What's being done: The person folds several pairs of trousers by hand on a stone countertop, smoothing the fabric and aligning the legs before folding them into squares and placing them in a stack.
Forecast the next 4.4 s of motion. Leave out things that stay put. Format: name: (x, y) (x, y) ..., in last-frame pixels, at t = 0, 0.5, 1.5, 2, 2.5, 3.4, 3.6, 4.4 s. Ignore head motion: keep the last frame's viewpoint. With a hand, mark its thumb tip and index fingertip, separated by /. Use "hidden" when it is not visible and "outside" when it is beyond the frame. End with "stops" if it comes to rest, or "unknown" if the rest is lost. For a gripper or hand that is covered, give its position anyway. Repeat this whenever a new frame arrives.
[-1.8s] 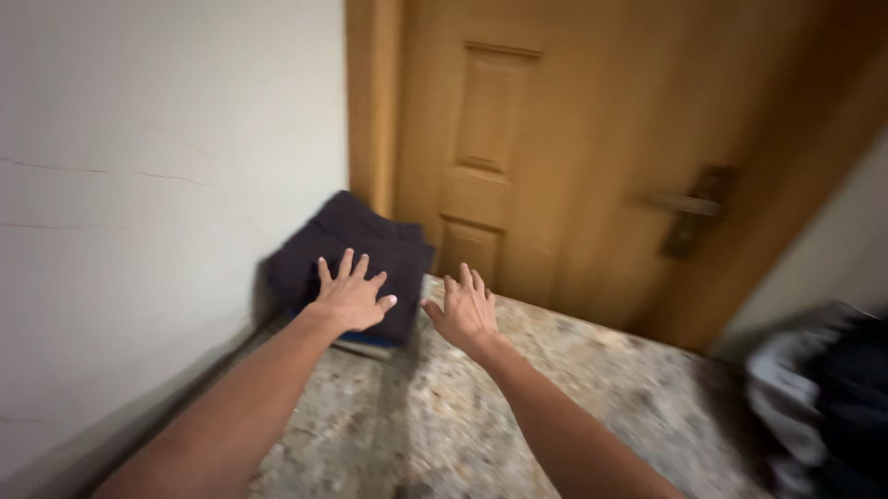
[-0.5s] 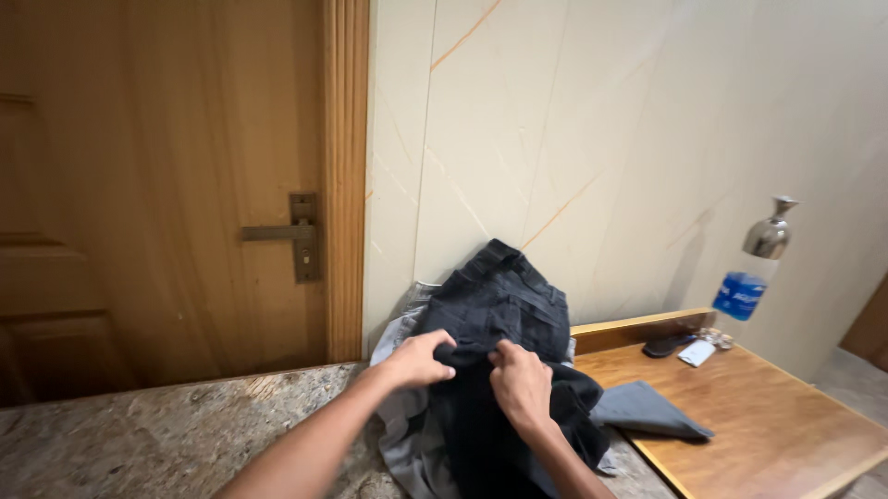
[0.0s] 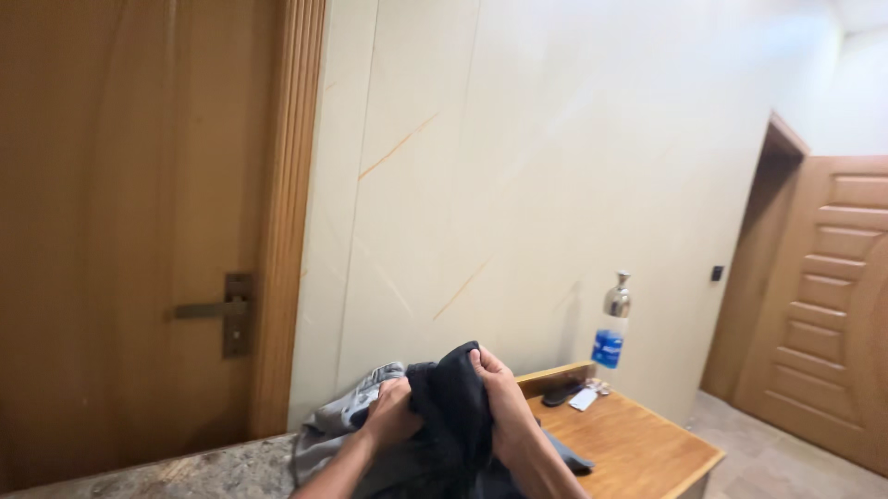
black jeans: (447, 423) outside outside outside hidden hidden hidden hidden
left hand: (429, 409)/(436, 390) (347, 351)/(363, 342) outside outside unknown
right hand: (470, 347)/(457, 358) (429, 492)/(465, 404) outside outside outside outside outside outside

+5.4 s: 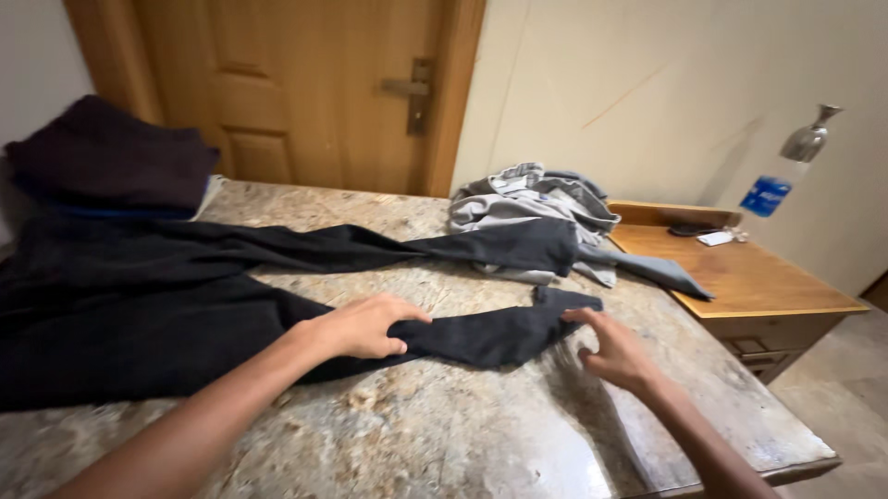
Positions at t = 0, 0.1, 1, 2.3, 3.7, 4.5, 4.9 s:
black jeans: (229, 305) (252, 297) (312, 316) (308, 335) (234, 333) (257, 335) (262, 338)
left hand: (404, 350)/(425, 322) (418, 347)/(424, 333) (500, 335)/(498, 312) (236, 356)/(227, 319) (83, 202)/(68, 186) (161, 331)/(144, 325) (190, 316)/(186, 315)
right hand: (584, 351)/(569, 319) (576, 348)/(564, 312) (522, 342)/(525, 321) (530, 345)/(530, 313) (296, 204)/(296, 194) (153, 293)/(173, 293) (145, 240)/(173, 290)

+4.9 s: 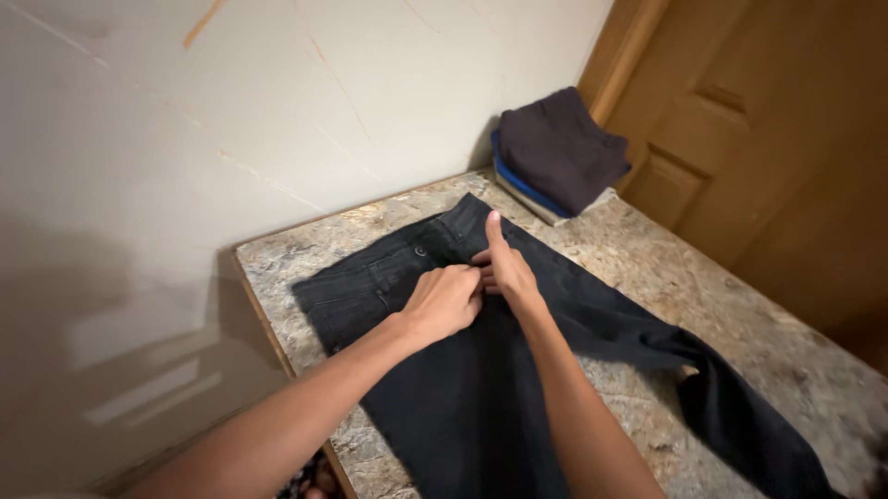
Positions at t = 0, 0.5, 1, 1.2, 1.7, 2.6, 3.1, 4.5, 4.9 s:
black jeans: (506, 353) (492, 314) (493, 320) (491, 327) (492, 353) (493, 360) (500, 354) (486, 315) (572, 346)
left hand: (477, 296)/(475, 292) (415, 236)/(410, 236) (416, 261)/(409, 261) (406, 260)/(396, 262) (369, 273)/(373, 256) (392, 258)/(394, 261) (389, 262)/(382, 245) (633, 341)/(643, 329) (652, 359)/(652, 352)
right hand: (496, 217)/(482, 259) (470, 240)/(473, 261) (418, 274)/(438, 260) (419, 275)/(426, 272) (395, 286)/(416, 268) (395, 266)/(398, 263) (386, 276)/(396, 258) outside outside

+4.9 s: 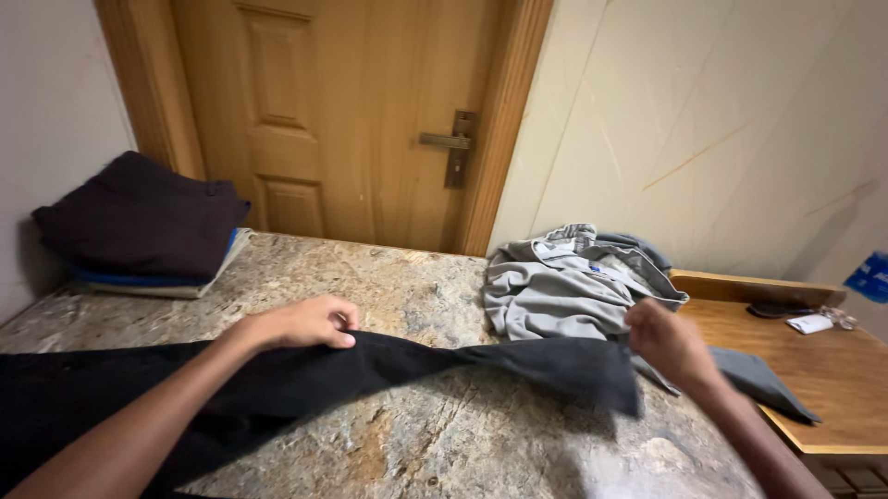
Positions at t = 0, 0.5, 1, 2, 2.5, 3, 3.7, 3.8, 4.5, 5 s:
black jeans: (284, 385) (288, 382) (302, 393) hidden hidden (664, 395) outside outside (331, 476) (331, 476)
crumpled grey trousers: (576, 287) (576, 287) (576, 287) (593, 264) (618, 243) (615, 252) (612, 276) stops
left hand: (347, 345)/(346, 339) (361, 337)/(361, 334) (369, 341)/(368, 341) (580, 333)/(587, 302) (601, 277)/(597, 276) (588, 299)/(592, 278) (473, 375)/(475, 352) (442, 394)/(445, 375) (308, 418)/(305, 382) (250, 471)/(242, 412)
right hand: (627, 323)/(624, 318) (576, 365)/(578, 375) (559, 407)/(560, 398) (606, 323)/(621, 289) (631, 280)/(649, 271) (628, 308)/(637, 290) (623, 449)/(633, 428) (618, 464)/(629, 438) (606, 444)/(614, 406) (641, 447)/(662, 413)

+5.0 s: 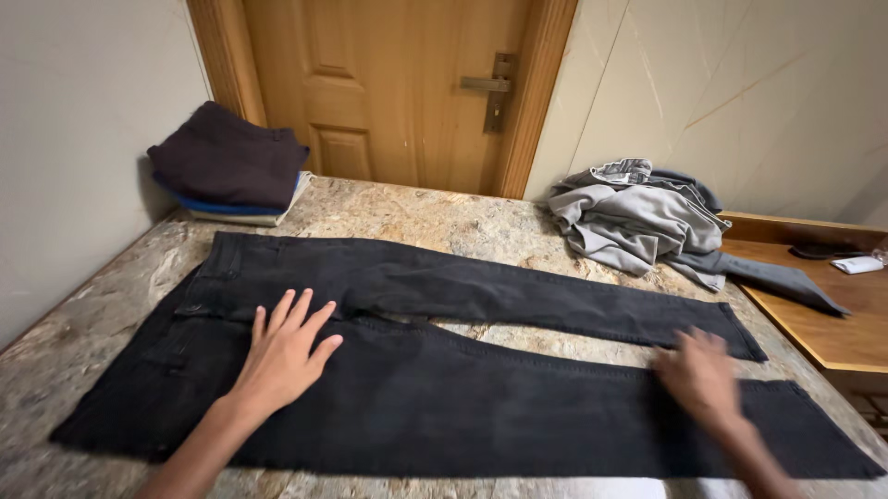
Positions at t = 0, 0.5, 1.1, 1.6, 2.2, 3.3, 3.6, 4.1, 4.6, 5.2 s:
black jeans: (402, 358) (402, 358) (402, 358) (402, 358) (402, 358) (402, 358) (328, 362) (317, 353) (310, 335) (353, 328)
left hand: (337, 340)/(328, 302) (325, 359)/(319, 319) (411, 326)/(407, 318) (370, 272)/(370, 259) (382, 276)/(373, 252) (198, 312)/(197, 276) (83, 487)/(92, 448) (78, 423)/(90, 410) (126, 267)/(135, 273) (246, 293)/(237, 292)
right hand: (638, 349)/(658, 326) (453, 384)/(466, 348) (591, 328)/(597, 309) (512, 286)/(525, 291) (631, 305)/(640, 285) (398, 294)/(414, 270) (278, 348)/(290, 309) outside/(187, 409) (408, 310)/(403, 301) (382, 269)/(394, 277)

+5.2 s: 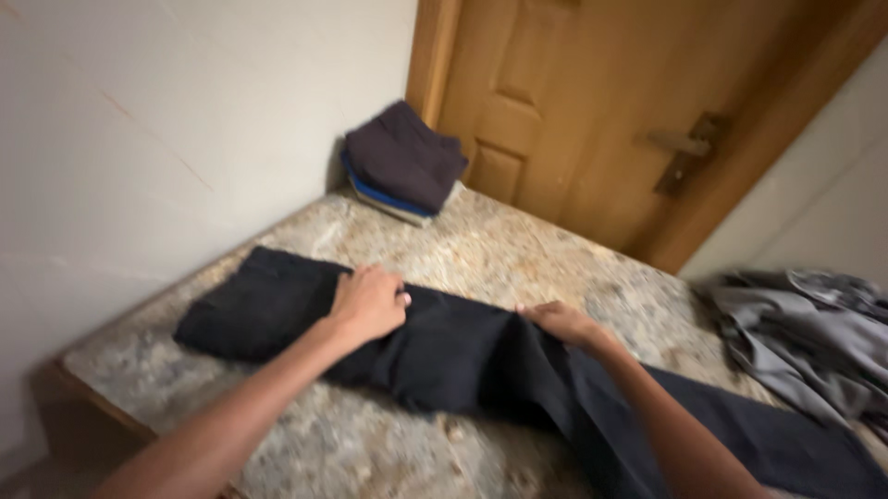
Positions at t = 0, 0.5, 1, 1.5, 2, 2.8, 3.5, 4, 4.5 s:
black jeans: (479, 360) (484, 375) (481, 388) (493, 405) (566, 422) (574, 416) (613, 461) stops
left hand: (406, 300)/(397, 295) (403, 342)/(382, 300) (438, 315)/(438, 302) (615, 403)/(606, 393) (599, 390)/(589, 391) (597, 383)/(583, 382) (574, 410)/(581, 365) (654, 467)/(659, 436) (489, 384)/(495, 350)
right hand: (523, 310)/(529, 320) (572, 405)/(585, 389) (579, 415)/(584, 419) outside outside (838, 476)/(840, 471) (688, 434)/(701, 412) (692, 456)/(711, 438) (658, 462)/(681, 430)

